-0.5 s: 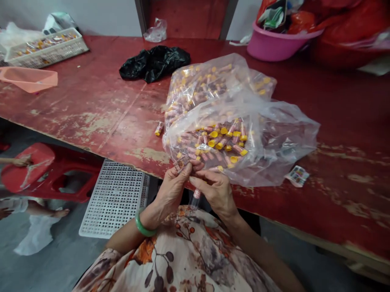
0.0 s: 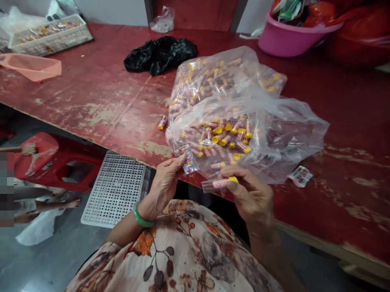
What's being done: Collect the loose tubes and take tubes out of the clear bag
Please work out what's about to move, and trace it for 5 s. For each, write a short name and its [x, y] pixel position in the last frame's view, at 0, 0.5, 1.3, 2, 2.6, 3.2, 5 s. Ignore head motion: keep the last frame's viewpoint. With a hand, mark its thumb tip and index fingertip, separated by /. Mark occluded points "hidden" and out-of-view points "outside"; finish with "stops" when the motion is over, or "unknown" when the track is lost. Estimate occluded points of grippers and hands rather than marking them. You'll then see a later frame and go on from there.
pink tube with yellow cap: [224, 183] [227, 195] [207, 202] [206, 200] [201, 186] [206, 186] [151, 119]
small printed wrapper: [190, 161] [196, 168] [190, 171] [191, 175] [193, 170] [205, 173] hidden
left hand: [186, 155]/[187, 160] [192, 160]/[194, 164] [188, 163]/[192, 168] [187, 166]/[190, 173] [201, 181]/[202, 179] [207, 190]/[208, 184] [155, 115]/[153, 127]
right hand: [223, 181]/[220, 176] [220, 194]/[229, 189] [202, 199]/[212, 201] [200, 197]/[212, 199] [196, 195]/[207, 185] [212, 194]/[209, 188] [212, 159]/[209, 157]

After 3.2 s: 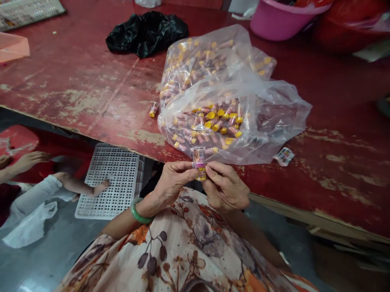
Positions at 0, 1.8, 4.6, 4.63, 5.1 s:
pink tube with yellow cap: [200, 167] [141, 107] [142, 104] stops
open clear bag of tubes: [229, 120] [229, 120] [264, 120] [265, 120] [290, 119]
left hand: [201, 172]/[202, 167] [145, 103]/[144, 115] [212, 120]/[197, 98] [214, 120]/[199, 98] [237, 114]/[232, 97]
right hand: [206, 176]/[203, 169] [205, 143]/[202, 141] unknown

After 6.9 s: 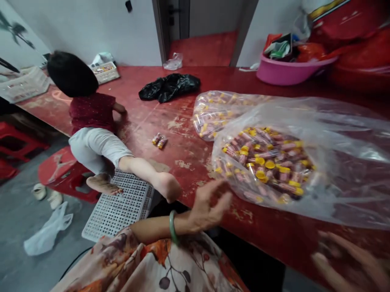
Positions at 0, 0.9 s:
small printed wrapper: [306, 221] [228, 215]
left hand: [233, 194]/[235, 181] [229, 225]/[227, 201]
right hand: [318, 257]/[337, 237] [249, 215]/[239, 210]

